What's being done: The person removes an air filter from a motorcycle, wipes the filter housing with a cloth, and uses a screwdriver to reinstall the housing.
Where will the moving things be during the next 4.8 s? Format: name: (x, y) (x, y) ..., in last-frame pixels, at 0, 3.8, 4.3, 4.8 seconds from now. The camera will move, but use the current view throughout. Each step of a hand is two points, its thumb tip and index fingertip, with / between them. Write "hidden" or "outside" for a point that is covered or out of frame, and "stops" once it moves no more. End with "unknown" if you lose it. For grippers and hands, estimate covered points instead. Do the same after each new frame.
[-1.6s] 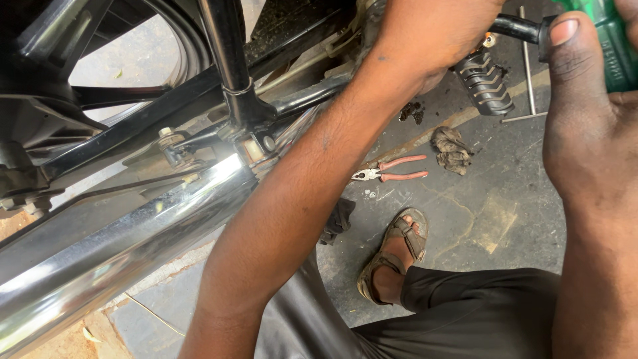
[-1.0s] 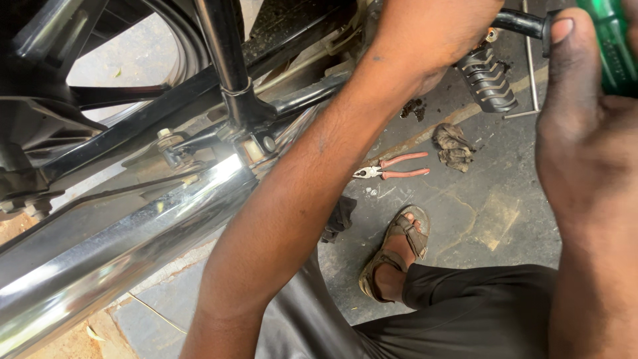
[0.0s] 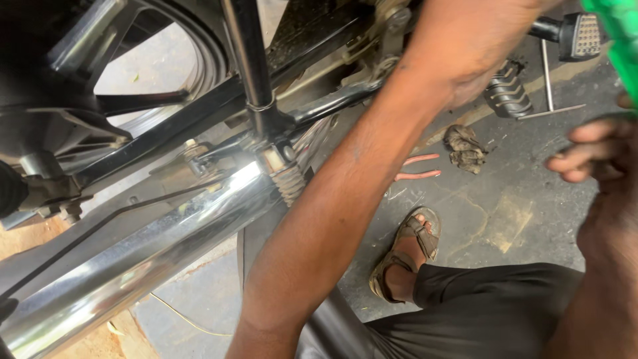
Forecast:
green-handled screwdriver with yellow shaft: (618, 30) (625, 31) (617, 42) (609, 55)
right hand: outside/(600, 143) (637, 134)/(586, 138) outside/(599, 122) (624, 131)/(589, 121)

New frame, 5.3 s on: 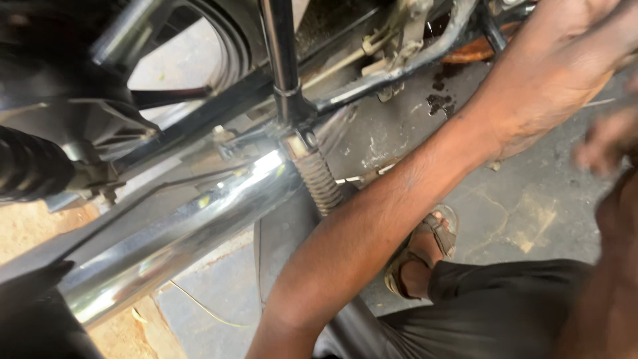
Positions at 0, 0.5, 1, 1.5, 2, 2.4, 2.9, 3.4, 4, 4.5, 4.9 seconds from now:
green-handled screwdriver with yellow shaft: hidden hidden hidden outside outside outside outside outside outside outside (553, 12)
left hand: outside (630, 5)/(618, 52) outside/(636, 40) outside/(628, 58) (614, 19)/(631, 36) (594, 1)/outside outside outside outside (594, 4)/(630, 1) (580, 15)/(613, 12)
right hand: (633, 141)/(596, 148) (615, 144)/(590, 152) (593, 152)/(586, 166) (602, 135)/(595, 143) (615, 127)/(614, 127) (575, 68)/(622, 53) outside outside/(608, 14) (567, 61)/(608, 47) (567, 49)/(590, 71) (610, 50)/outside

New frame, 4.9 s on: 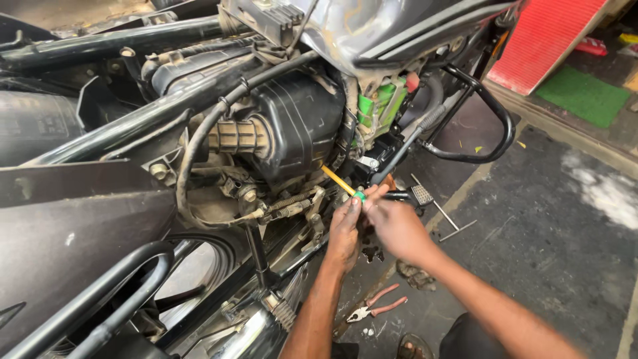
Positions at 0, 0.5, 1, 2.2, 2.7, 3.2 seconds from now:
green-handled screwdriver with yellow shaft: (352, 191) (349, 189) (353, 192) (369, 205) (313, 139) (302, 142)
left hand: (357, 195)/(374, 186) (353, 193)/(372, 185) (353, 194)/(373, 184) (337, 183)/(344, 163) (285, 128)/(288, 109) (278, 131)/(283, 112)
right hand: (386, 197)/(405, 191) (370, 200)/(374, 211) (366, 206)/(369, 206) (405, 251)/(409, 216) (347, 179)/(342, 141) (356, 187)/(327, 141)

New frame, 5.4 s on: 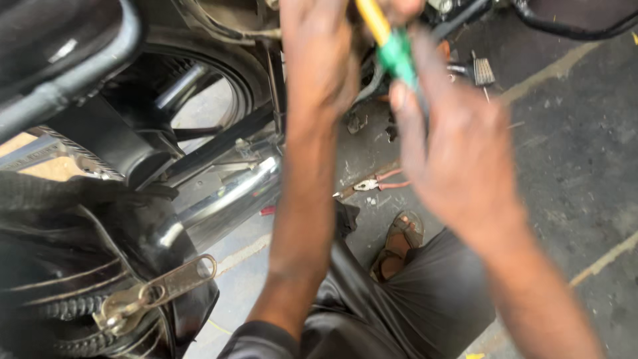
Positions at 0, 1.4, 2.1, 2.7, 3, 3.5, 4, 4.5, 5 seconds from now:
green-handled screwdriver with yellow shaft: (383, 35) (325, 2) outside outside outside outside outside outside outside
left hand: outside outside outside/(323, 42) outside outside outside outside outside outside
right hand: (400, 90)/(418, 36) (347, 62)/outside (337, 71)/(337, 80) (357, 38)/(356, 43) (551, 29)/(535, 51) outside outside outside outside

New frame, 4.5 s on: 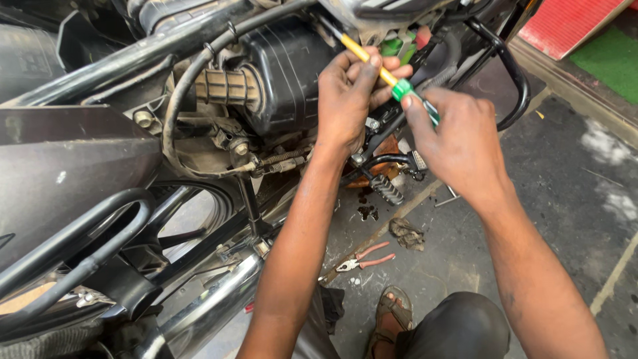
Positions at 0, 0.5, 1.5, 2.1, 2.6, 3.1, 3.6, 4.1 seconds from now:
green-handled screwdriver with yellow shaft: (382, 72) (378, 69) hidden (442, 252) (429, 232) hidden hidden hidden
dark grey cloth: (332, 304) (332, 304) (332, 304) (337, 301) (367, 277) (413, 204) (341, 65) (253, 101)
right hand: (407, 99)/(416, 108) (397, 95)/(408, 93) (366, 155)/(374, 175) (446, 265)/(449, 266) (484, 240)/(477, 241) (434, 197)/(401, 193) (342, 81)/(350, 49) (254, 119)/(249, 94)

